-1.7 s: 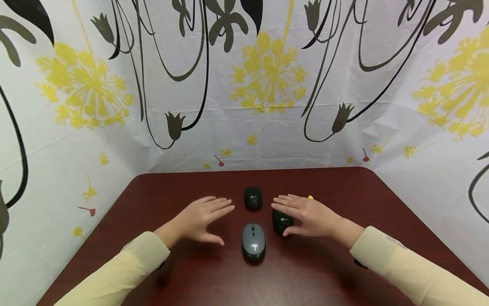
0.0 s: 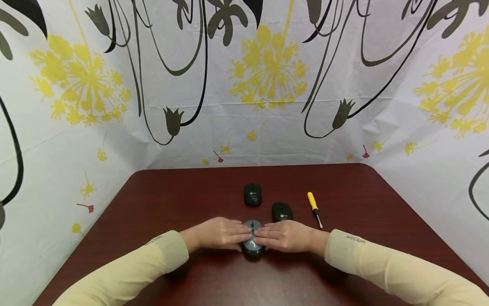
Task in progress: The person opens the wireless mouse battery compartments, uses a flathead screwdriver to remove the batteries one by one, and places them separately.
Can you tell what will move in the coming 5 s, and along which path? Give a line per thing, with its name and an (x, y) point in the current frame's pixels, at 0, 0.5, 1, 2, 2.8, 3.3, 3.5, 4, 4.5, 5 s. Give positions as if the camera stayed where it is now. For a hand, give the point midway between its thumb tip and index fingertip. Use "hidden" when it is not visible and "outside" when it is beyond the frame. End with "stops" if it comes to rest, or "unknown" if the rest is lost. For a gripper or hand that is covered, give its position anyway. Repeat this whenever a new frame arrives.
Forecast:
gray wireless mouse: (253, 239) (254, 239) (254, 237) (252, 222) (254, 218) (255, 222) (255, 224) (256, 227) stops
left hand: (251, 244) (253, 243) (253, 240) (249, 221) (252, 209) (251, 211) (251, 213) (256, 220) stops
right hand: (263, 244) (264, 244) (266, 239) (264, 220) (267, 209) (266, 209) (266, 210) (268, 214) (268, 215) (267, 208)

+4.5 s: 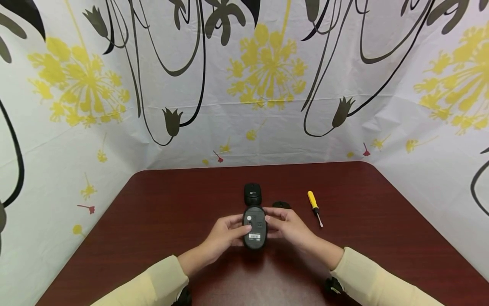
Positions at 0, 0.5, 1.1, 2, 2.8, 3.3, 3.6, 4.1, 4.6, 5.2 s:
gray wireless mouse: (254, 228) (253, 228) (253, 229) (255, 233) (254, 233) (252, 231) (251, 230) (249, 227) (247, 224) (245, 224)
black mouse battery cover: (258, 213) (256, 213) (256, 215) (258, 215) (258, 210) (257, 207) (260, 201) (267, 206) (277, 219) (273, 239)
blue and yellow battery: hidden hidden hidden hidden (259, 229) (257, 227) (255, 224) (254, 220) (251, 217) (249, 216)
left hand: (255, 221) (254, 222) (255, 223) (255, 226) (255, 226) (253, 225) (252, 224) (249, 221) (246, 218) (244, 218)
right hand: (267, 214) (267, 208) (259, 214) (258, 217) (259, 211) (261, 206) (264, 201) (272, 205) (281, 218) (277, 239)

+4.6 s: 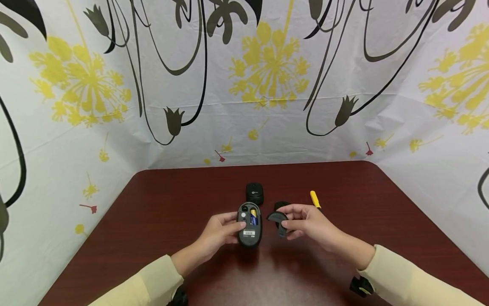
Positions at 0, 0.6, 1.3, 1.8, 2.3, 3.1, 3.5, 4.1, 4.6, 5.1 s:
black mouse battery cover: (280, 219) (276, 239) (273, 250) stops
right hand: (284, 218) (280, 239) (277, 251) (278, 252) (279, 253) (281, 251) (282, 249) (290, 225) (305, 200) (317, 185)

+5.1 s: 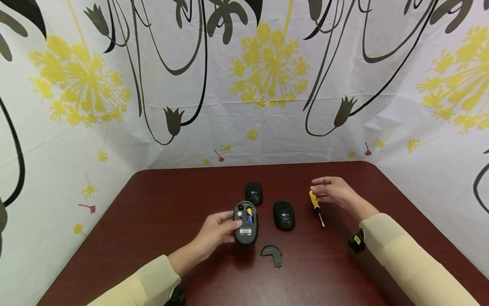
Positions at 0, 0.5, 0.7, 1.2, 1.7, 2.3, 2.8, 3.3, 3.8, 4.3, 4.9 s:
yellow-handled flathead screwdriver: (316, 207) (316, 207) (316, 207) (321, 209) (321, 210) (322, 209) (323, 207) (318, 203) (312, 198) (304, 193) (293, 191)
right hand: (316, 185) (321, 188) (320, 191) (319, 195) (317, 197) (316, 197) (318, 193) (317, 188) (310, 184) (306, 177) (294, 172)

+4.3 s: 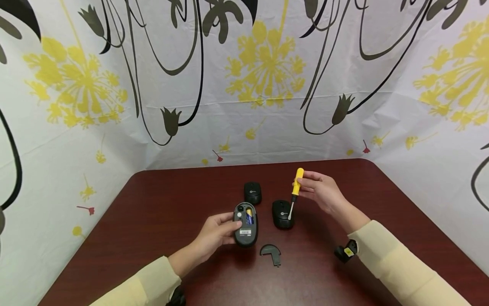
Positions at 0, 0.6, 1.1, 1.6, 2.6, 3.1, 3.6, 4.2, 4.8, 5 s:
gray wireless mouse: (245, 224) (246, 226) (248, 226) (247, 226) (246, 228) (247, 230) (250, 234) (250, 236) stops
yellow-handled flathead screwdriver: (295, 192) (281, 189) (269, 189) (260, 195) (249, 211) (254, 202) (260, 194) stops
blue and yellow battery: (249, 217) (251, 218) (252, 218) (252, 219) (252, 223) (253, 222) (255, 227) (255, 229) stops
left hand: (245, 219) (246, 220) (248, 221) (247, 221) (246, 222) (248, 223) (250, 227) (251, 229) stops
right hand: (304, 175) (291, 170) (279, 174) (270, 183) (253, 207) (258, 191) (262, 176) (264, 176) (265, 180) (265, 182)

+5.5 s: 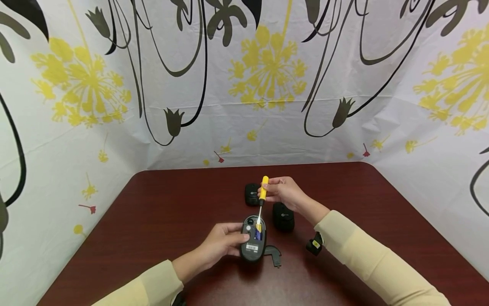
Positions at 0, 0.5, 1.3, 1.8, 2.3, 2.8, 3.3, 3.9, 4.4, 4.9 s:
yellow-handled flathead screwdriver: (263, 198) (263, 201) (263, 202) (267, 196) (282, 187) (298, 188) (310, 191) (314, 202) (312, 207) (311, 208)
right hand: (266, 184) (267, 188) (268, 191) (271, 181) (286, 171) (303, 172) (316, 177) (317, 188) (315, 193) (313, 195)

